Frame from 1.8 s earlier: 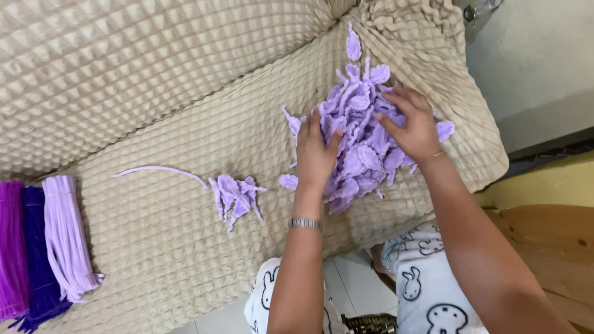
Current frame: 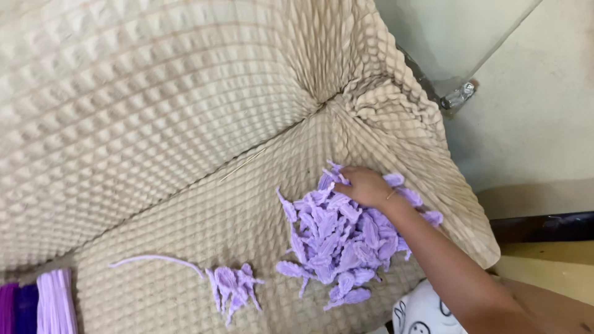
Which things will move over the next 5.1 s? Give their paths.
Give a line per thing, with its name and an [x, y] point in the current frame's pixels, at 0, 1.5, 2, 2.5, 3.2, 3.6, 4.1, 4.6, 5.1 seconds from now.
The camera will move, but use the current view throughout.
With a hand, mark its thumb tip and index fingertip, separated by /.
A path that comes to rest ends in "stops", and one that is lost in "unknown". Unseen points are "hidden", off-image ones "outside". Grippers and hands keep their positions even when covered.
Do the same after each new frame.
lavender pipe-cleaner petal: hidden [336, 135] [336, 153] [331, 147] [312, 162] [306, 170] [312, 183] [308, 190] [309, 195]
pile of lavender pipe-cleaner petals: [342, 237] [333, 154] stops
right hand: [333, 178]/[340, 170] [332, 140]/[339, 135] [347, 140]/[356, 147] [331, 143]/[339, 146] [312, 163]/[315, 160] [312, 170]/[314, 166] [305, 180]/[308, 176] [316, 192]/[315, 184] [322, 200]/[322, 185]

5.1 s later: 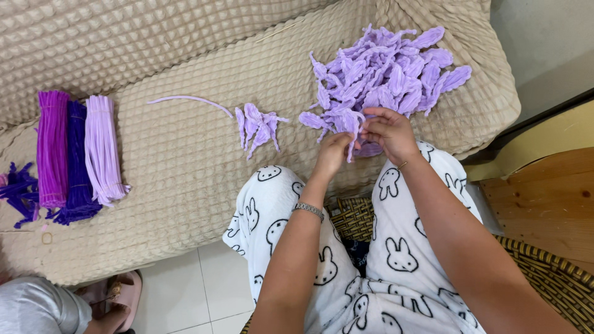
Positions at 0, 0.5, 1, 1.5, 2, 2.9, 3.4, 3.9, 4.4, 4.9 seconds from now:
left hand: [355, 134]/[359, 141] [359, 135]/[362, 144] [358, 131]/[357, 146] [353, 132]/[356, 145] [353, 132]/[356, 144] [348, 136]/[353, 144] [353, 144]/[354, 150] [350, 139]/[352, 142] [349, 144]/[353, 147] [353, 147]/[353, 153]
right hand: [364, 125]/[365, 111] [362, 122]/[363, 112] [361, 125]/[368, 119] [358, 130]/[359, 124] [360, 128]/[361, 124] [355, 131]/[357, 131] [352, 132]/[352, 132] [350, 130]/[352, 130] [348, 135]/[349, 137] [348, 130]/[351, 137]

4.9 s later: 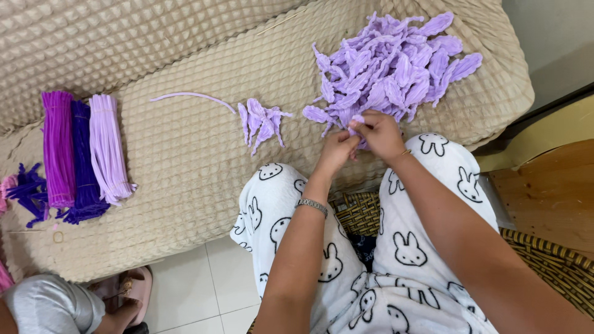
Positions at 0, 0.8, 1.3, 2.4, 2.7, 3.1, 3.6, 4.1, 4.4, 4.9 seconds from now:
left hand: [358, 139]/[359, 146] [351, 132]/[354, 138] [355, 129]/[357, 136] [361, 139]/[357, 134] [358, 140]/[356, 133] [353, 134]/[354, 134] [352, 135]/[348, 139] [357, 137]/[359, 143] [364, 139]/[366, 145] [352, 130]/[352, 137]
right hand: [353, 122]/[356, 129] [356, 124]/[359, 129] [358, 120]/[361, 126] [359, 118]/[361, 116] [357, 123]/[359, 112] [356, 122]/[356, 116] [353, 123]/[358, 129] [353, 119]/[355, 123] [357, 110]/[357, 115] [352, 122]/[354, 126]

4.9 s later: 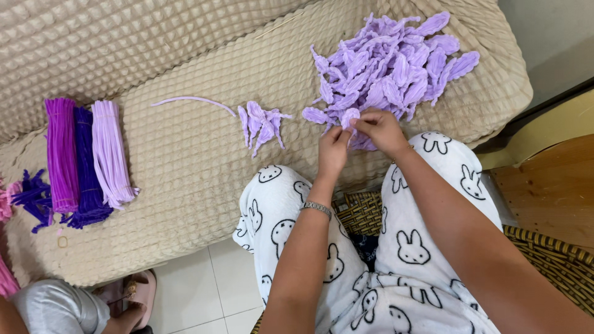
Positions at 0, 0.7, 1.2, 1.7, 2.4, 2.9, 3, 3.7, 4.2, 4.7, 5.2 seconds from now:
lavender pipe-cleaner petal: [350, 119] [352, 123] [359, 124] [359, 134] [355, 117] [356, 125] [355, 127] [349, 125] stops
right hand: [351, 122]/[352, 126] [350, 125]/[351, 128] [355, 111]/[354, 113] [350, 113]/[348, 116] [345, 123]/[346, 118] [350, 116]/[350, 114] [351, 112]/[351, 112] [347, 125]/[348, 119] [345, 123]/[348, 120] [348, 127]/[347, 119] [349, 125]/[347, 115]

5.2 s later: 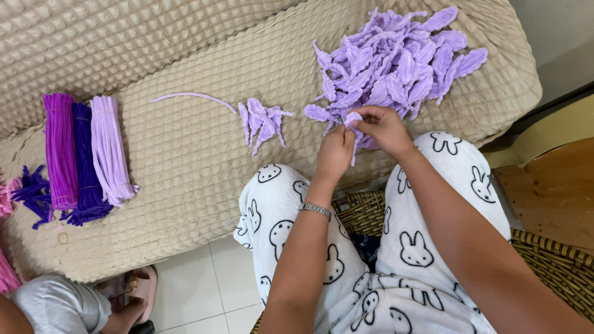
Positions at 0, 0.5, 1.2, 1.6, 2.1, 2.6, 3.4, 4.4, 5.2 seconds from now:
lavender pipe-cleaner petal: [353, 121] [356, 122] [361, 127] [357, 119] [361, 122] [365, 124] [364, 121] [352, 113] [358, 119]
left hand: [351, 131]/[350, 139] [355, 136]/[351, 137] [369, 137]/[368, 142] [357, 133]/[358, 144] [356, 135]/[358, 148] [363, 135]/[365, 146] [362, 131]/[368, 143] [347, 126]/[349, 133] [349, 130]/[354, 137]
right hand: [352, 122]/[350, 112] [355, 125]/[353, 117] [354, 115]/[357, 115] [353, 116]/[353, 121] [347, 122]/[352, 129] [357, 104]/[358, 130] [360, 99]/[345, 121] [354, 120]/[356, 124] [349, 119]/[355, 128]

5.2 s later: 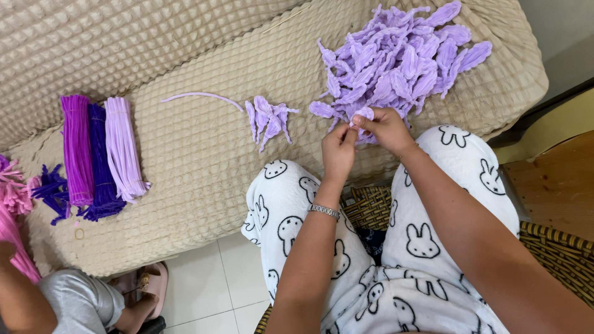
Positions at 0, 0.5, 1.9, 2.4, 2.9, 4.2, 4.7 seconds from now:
left hand: [353, 128]/[357, 135] [360, 133]/[362, 137] [357, 132]/[352, 127] [354, 129]/[355, 128] [350, 122]/[354, 128] [354, 129]/[348, 117] [353, 128]/[355, 130]
right hand: [352, 118]/[358, 126] [357, 115]/[366, 126] [362, 115]/[357, 110] [357, 123]/[360, 116] [359, 120]/[359, 121] [360, 114]/[362, 114] [353, 119]/[354, 113]

